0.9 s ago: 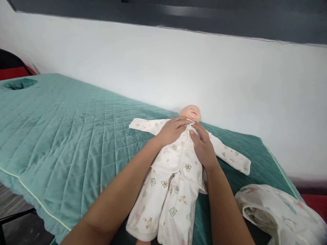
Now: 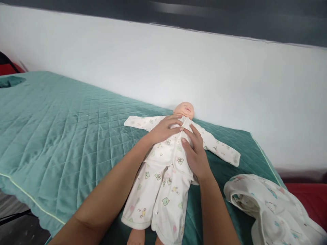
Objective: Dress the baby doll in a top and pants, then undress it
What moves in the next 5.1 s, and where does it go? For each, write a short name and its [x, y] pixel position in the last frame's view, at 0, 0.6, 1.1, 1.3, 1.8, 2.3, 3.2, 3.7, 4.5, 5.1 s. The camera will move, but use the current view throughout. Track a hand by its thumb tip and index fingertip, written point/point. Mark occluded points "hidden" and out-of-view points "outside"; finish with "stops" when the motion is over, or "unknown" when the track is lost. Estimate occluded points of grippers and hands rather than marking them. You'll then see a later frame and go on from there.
white printed long-sleeve baby top: [176, 140] [179, 143] [177, 142] [177, 143] [178, 143] [178, 144] [178, 143] [180, 139] [190, 135] [197, 138]
left hand: [183, 127]/[184, 128] [184, 130]/[186, 133] [177, 136]/[179, 140] [179, 139]/[182, 142] [178, 142]/[182, 141] [179, 144]/[182, 141] [177, 141]/[178, 142] [178, 143]/[187, 147] [178, 139]/[174, 139] [180, 146]/[175, 142]
right hand: [183, 139]/[182, 128] [185, 138]/[188, 130] [187, 140]/[184, 141] [187, 143]/[184, 143] [188, 142]/[181, 144] [186, 142]/[179, 145] [188, 141]/[182, 143] [187, 139]/[188, 142] [189, 139]/[192, 140] [198, 140]/[201, 139]

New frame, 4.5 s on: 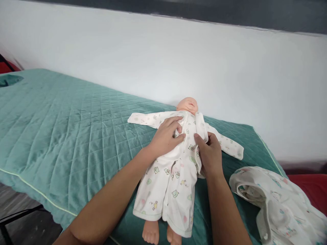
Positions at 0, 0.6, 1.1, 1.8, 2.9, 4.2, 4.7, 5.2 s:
baby doll with white cloth body: [180, 143] [180, 143] [180, 143] [180, 143] [180, 143] [178, 140] [182, 140] [192, 138]
white printed long-sleeve baby top: [197, 129] [204, 133] [202, 132] [206, 137] [212, 130] [152, 136] [153, 136] [159, 136]
left hand: [184, 135]/[181, 134] [186, 141]/[181, 137] [184, 136]/[183, 136] [166, 119]/[160, 116] [163, 119]/[168, 114] [158, 122]/[157, 113] [150, 116]/[157, 112] [148, 121]/[153, 116]
right hand: [195, 134]/[198, 135] [203, 135]/[206, 134] [199, 133]/[199, 132] [211, 134]/[213, 134] [205, 133]/[201, 123] [158, 122]/[159, 113] [161, 120]/[161, 116] [173, 114]/[175, 111]

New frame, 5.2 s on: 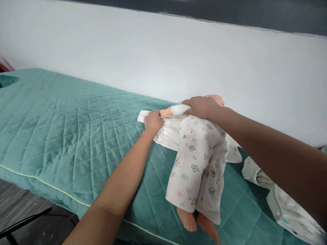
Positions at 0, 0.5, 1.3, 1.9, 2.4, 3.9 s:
baby doll with white cloth body: [204, 133] [196, 134] [194, 133] [183, 132] [178, 129] [177, 130]
white printed long-sleeve baby top: [168, 133] [166, 138] [221, 141] [224, 145] [222, 142] [228, 142]
left hand: [158, 119]/[161, 114] [165, 116]/[165, 113] [167, 123]/[168, 115] [218, 129]/[217, 128] [208, 126]/[209, 124] [209, 124]/[208, 120]
right hand: [183, 111]/[184, 108] [172, 114]/[170, 110] [225, 129]/[217, 122] [225, 128]/[219, 123] [227, 130]/[222, 123] [230, 123]/[228, 117]

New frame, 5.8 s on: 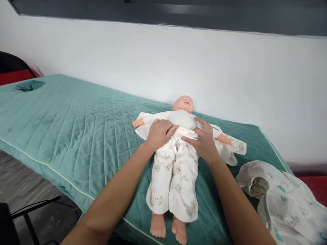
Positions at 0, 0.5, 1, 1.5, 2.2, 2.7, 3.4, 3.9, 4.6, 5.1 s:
white printed baby pants: [174, 171] [175, 173] [174, 174] [173, 170] [174, 169] [172, 170] [175, 172] [173, 175] [172, 177] [167, 233]
left hand: [177, 125]/[170, 132] [166, 140]/[160, 140] [161, 141]/[161, 141] [167, 135]/[164, 137] [165, 147]/[163, 149] [165, 146]/[165, 144] [168, 169]/[165, 161] [166, 172]/[160, 174] [163, 220]/[164, 192] outside
right hand: [182, 136]/[191, 138] [190, 143]/[196, 145] [191, 156]/[196, 162] [191, 154]/[195, 156] [189, 153]/[197, 151] [187, 161]/[196, 173] [190, 163]/[193, 166] [169, 236]/[187, 180] [175, 217]/[187, 205] outside

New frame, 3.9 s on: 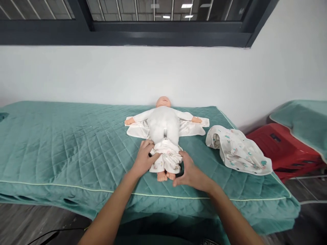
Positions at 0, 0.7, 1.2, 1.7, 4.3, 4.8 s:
baby doll with white cloth body: [164, 125] [164, 125] [164, 125] [164, 125] [166, 123] [145, 106]
white printed baby pants: [166, 157] [166, 159] [171, 199] [158, 180] [136, 164] [136, 164]
left hand: [159, 150]/[155, 153] [165, 181]/[161, 163] [156, 211]/[163, 186] [132, 173]/[122, 146] [165, 134]/[171, 129] [138, 103]/[146, 110]
right hand: [171, 185]/[174, 152] [172, 174]/[177, 165] [180, 211]/[186, 202] [155, 167]/[188, 169] [163, 103]/[172, 102] unknown

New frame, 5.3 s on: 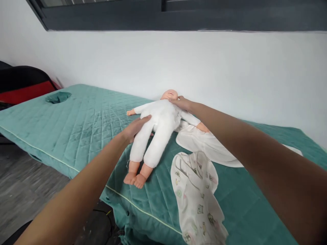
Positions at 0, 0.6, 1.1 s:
baby doll with white cloth body: [160, 116] [153, 119] [153, 119]
white printed long-sleeve baby top: [207, 144] [207, 144] [257, 156]
white printed baby pants: [197, 194] [197, 194] [204, 207]
left hand: [154, 114]/[156, 121] [148, 118]/[146, 115] [197, 174]/[210, 175]
right hand: [168, 99]/[177, 98] [199, 115]/[202, 121] [255, 131]/[251, 132]

